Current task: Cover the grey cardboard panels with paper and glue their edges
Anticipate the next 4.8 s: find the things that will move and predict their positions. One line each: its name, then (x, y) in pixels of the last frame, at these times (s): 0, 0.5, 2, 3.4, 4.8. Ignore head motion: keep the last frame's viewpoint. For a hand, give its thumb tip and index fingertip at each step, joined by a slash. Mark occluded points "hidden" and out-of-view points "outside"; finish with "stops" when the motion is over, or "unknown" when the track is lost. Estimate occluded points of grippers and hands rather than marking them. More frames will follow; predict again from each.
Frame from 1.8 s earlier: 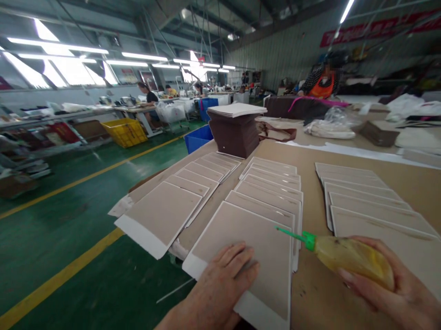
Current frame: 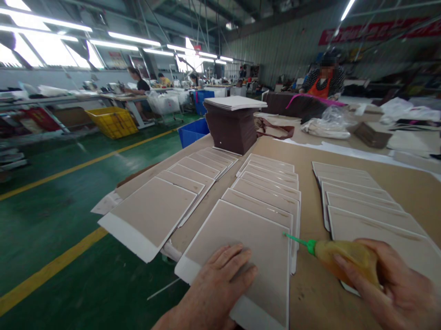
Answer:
yellow glue bottle with green nozzle: (343, 259) (326, 251) (332, 238) (254, 202) (252, 203)
left hand: (232, 309)/(256, 274) (239, 309)/(257, 275) (234, 306)/(257, 274) (246, 311)/(259, 275) (248, 321)/(258, 276)
right hand: (341, 258)/(349, 252) (325, 251)/(330, 246) (327, 236)/(333, 237) (250, 200)/(259, 200) (248, 200)/(255, 200)

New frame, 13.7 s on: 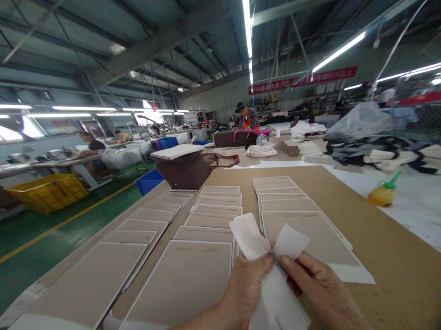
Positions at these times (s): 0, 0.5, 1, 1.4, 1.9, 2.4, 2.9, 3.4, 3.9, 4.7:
bunch of white paper strips: (267, 273) (256, 263) (265, 285) (264, 251) (261, 248) (258, 246) (256, 244) (255, 240) stops
white paper strip: (288, 249) (349, 239) (382, 249) (338, 206) (293, 209) (288, 210) (287, 210) (291, 209) stops
left hand: (279, 254)/(272, 246) (283, 267)/(269, 275) (340, 312)/(338, 308) (294, 255)/(297, 253) unknown
right hand: (280, 255)/(269, 251) (339, 242)/(334, 247) (357, 222)/(359, 226) (318, 202)/(322, 208) (280, 209)/(284, 213) (277, 210)/(281, 214) (276, 210)/(281, 213) (290, 212)/(286, 208) (318, 214)/(318, 213) (318, 213)/(316, 210)

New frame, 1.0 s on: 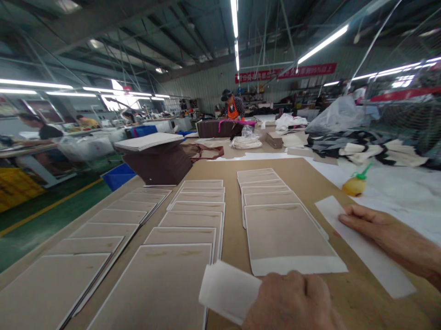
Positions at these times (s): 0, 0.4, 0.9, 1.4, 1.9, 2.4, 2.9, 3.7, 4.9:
bunch of white paper strips: (245, 295) (246, 252) (243, 249) (240, 246) (237, 244) (236, 240) (238, 238) (238, 238) (249, 238)
white paper strip: (362, 247) (321, 202) (276, 206) (270, 206) (269, 206) (274, 205) (276, 207) (273, 205) (277, 207)
left hand: (320, 314)/(317, 308) (275, 253)/(279, 250) unknown
right hand: (336, 216)/(336, 219) (300, 197)/(303, 202) (262, 204)/(267, 208) (259, 206)/(263, 209) (259, 206)/(263, 208) (273, 207)/(269, 203) (299, 207)/(299, 207) (298, 206)/(297, 203) (319, 237)/(326, 236)

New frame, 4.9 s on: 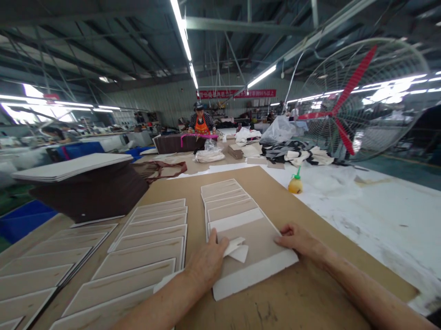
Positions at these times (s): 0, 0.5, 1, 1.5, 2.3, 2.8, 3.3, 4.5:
bunch of white paper strips: (214, 260) (231, 253) (221, 259) (227, 266) (230, 320) (239, 312) outside outside
white paper strip: (236, 220) (280, 203) (326, 230) stops
white paper strip: hidden hidden hidden hidden hidden (274, 303) (310, 287) (246, 267)
grey cardboard panel with white edges: (250, 247) (302, 235) (344, 258) stops
grey cardboard panel with white edges: (232, 209) (232, 209) (232, 209) (246, 229) (257, 303) stops
left hand: (210, 260)/(225, 246) (217, 257)/(225, 257) (212, 258)/(218, 259) (219, 269)/(219, 271) (253, 326)/(245, 323) outside/(262, 314) outside (230, 306)/(229, 296)
right hand: (275, 239)/(280, 236) (333, 226)/(337, 231) unknown

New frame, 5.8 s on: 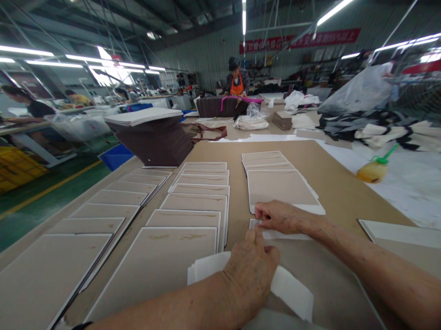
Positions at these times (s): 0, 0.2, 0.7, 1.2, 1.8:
left hand: (267, 270)/(267, 256) (265, 276)/(267, 257) (264, 270)/(267, 257) (257, 270)/(267, 257) (257, 264)/(267, 258)
right hand: (260, 227)/(262, 222) (261, 229)/(262, 222) (282, 226)/(274, 219) (297, 226)/(293, 219) (328, 232)/(331, 231)

